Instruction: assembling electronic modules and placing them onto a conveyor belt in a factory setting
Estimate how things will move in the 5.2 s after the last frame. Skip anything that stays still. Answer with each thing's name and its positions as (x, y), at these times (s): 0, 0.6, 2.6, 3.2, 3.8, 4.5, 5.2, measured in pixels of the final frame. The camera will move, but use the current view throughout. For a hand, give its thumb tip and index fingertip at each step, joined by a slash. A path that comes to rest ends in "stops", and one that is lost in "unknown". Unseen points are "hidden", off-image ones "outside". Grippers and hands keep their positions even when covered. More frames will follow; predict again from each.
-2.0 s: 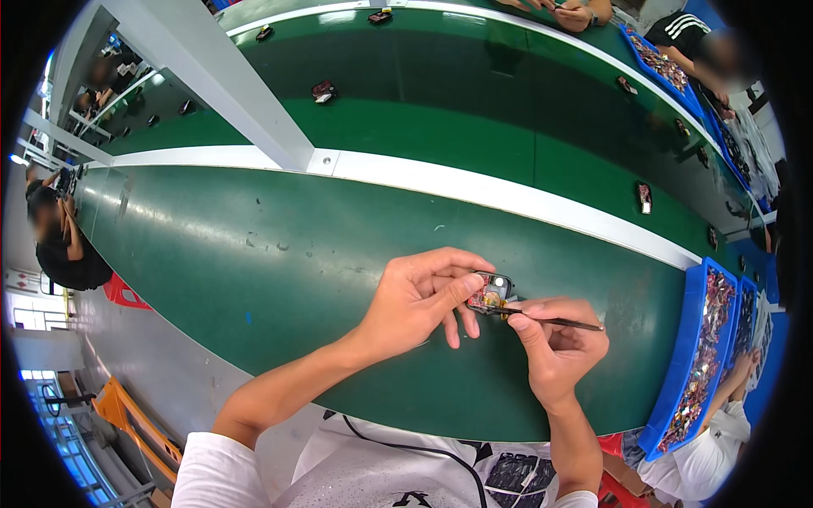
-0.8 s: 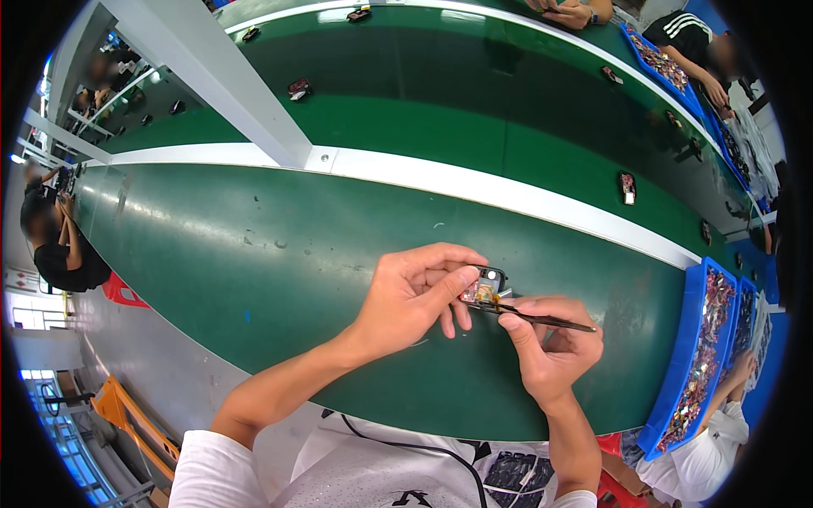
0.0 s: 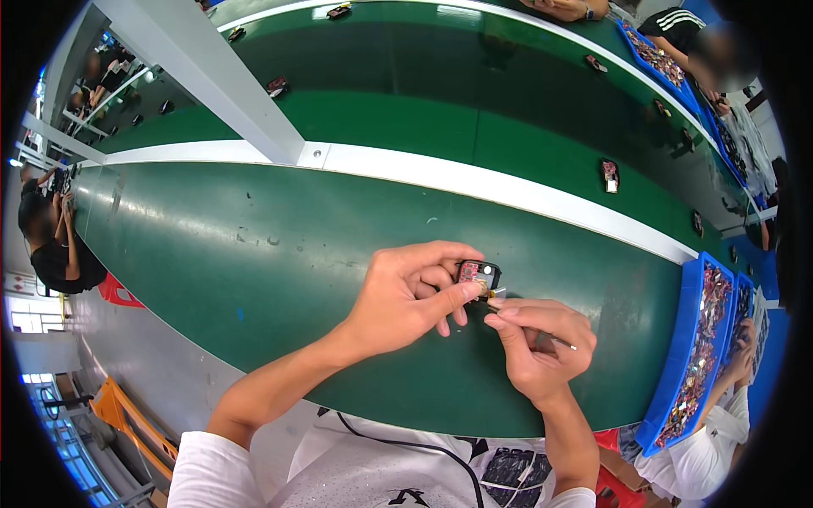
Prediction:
black tweezers: (531, 328) (520, 340) (508, 297) (539, 295) (539, 287) (537, 284) (544, 301)
small black electronic module: (478, 279) (475, 285) (396, 86) stops
small black electronic module: (610, 175) (610, 175) (545, 154) (489, 220) (478, 278) (481, 279) (493, 284)
left hand: (475, 289)/(480, 261) (470, 281)/(476, 268) (553, 140)/(548, 132) (479, 201)/(473, 193) (471, 266)/(472, 259) (476, 271)/(476, 260) (477, 266)/(490, 258)
right hand: (494, 311)/(505, 313) (486, 317)/(490, 320) (486, 288)/(503, 286) (506, 295)/(522, 287) (511, 286)/(525, 279) (512, 284)/(522, 277) (518, 293)/(532, 290)

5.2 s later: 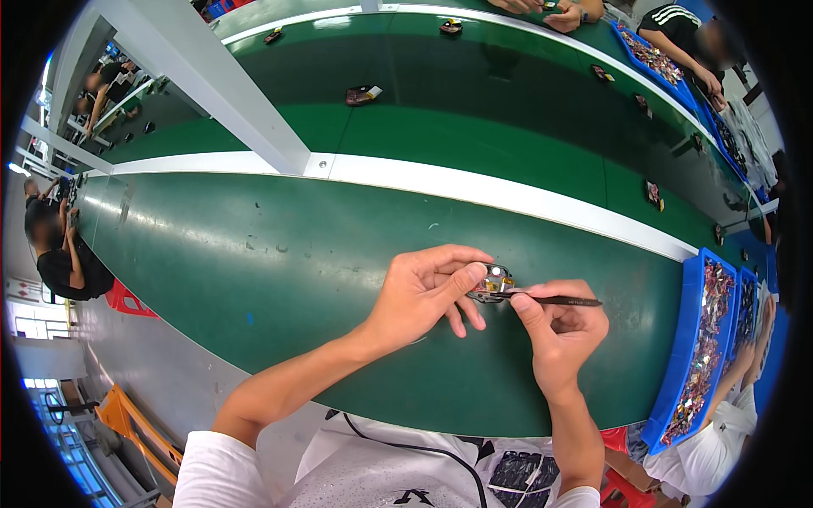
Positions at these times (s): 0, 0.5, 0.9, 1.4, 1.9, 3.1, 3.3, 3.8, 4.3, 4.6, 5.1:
black tweezers: (544, 300) (540, 313) (539, 313) (539, 312) (544, 309) (520, 336) (518, 335) (515, 316) (493, 316) stops
small black electronic module: (492, 283) (491, 282) (490, 282) (489, 280) (490, 277) (481, 280) (480, 281) (469, 223) (391, 111) stops
small black electronic module: (652, 193) (652, 193) (652, 193) (652, 193) (652, 193) (652, 193) (652, 193) (652, 193) (652, 193) (571, 164) (548, 175)
left hand: (478, 268)/(490, 261) (475, 265)/(490, 258) (476, 267)/(490, 256) (477, 269)/(488, 255) (477, 278)/(489, 250) (476, 278)/(484, 261) (474, 278)/(482, 264) (461, 210)/(464, 202) (499, 103)/(495, 94) (577, 155)/(565, 141) (552, 161)/(544, 158)
right hand: (518, 294)/(531, 290) (507, 304)/(519, 304) (508, 304)/(521, 302) (507, 302)/(520, 301) (511, 303)/(528, 296) (496, 311)/(494, 314) (494, 312)/(491, 315) (493, 301)/(504, 302) (478, 302)/(488, 303) stops

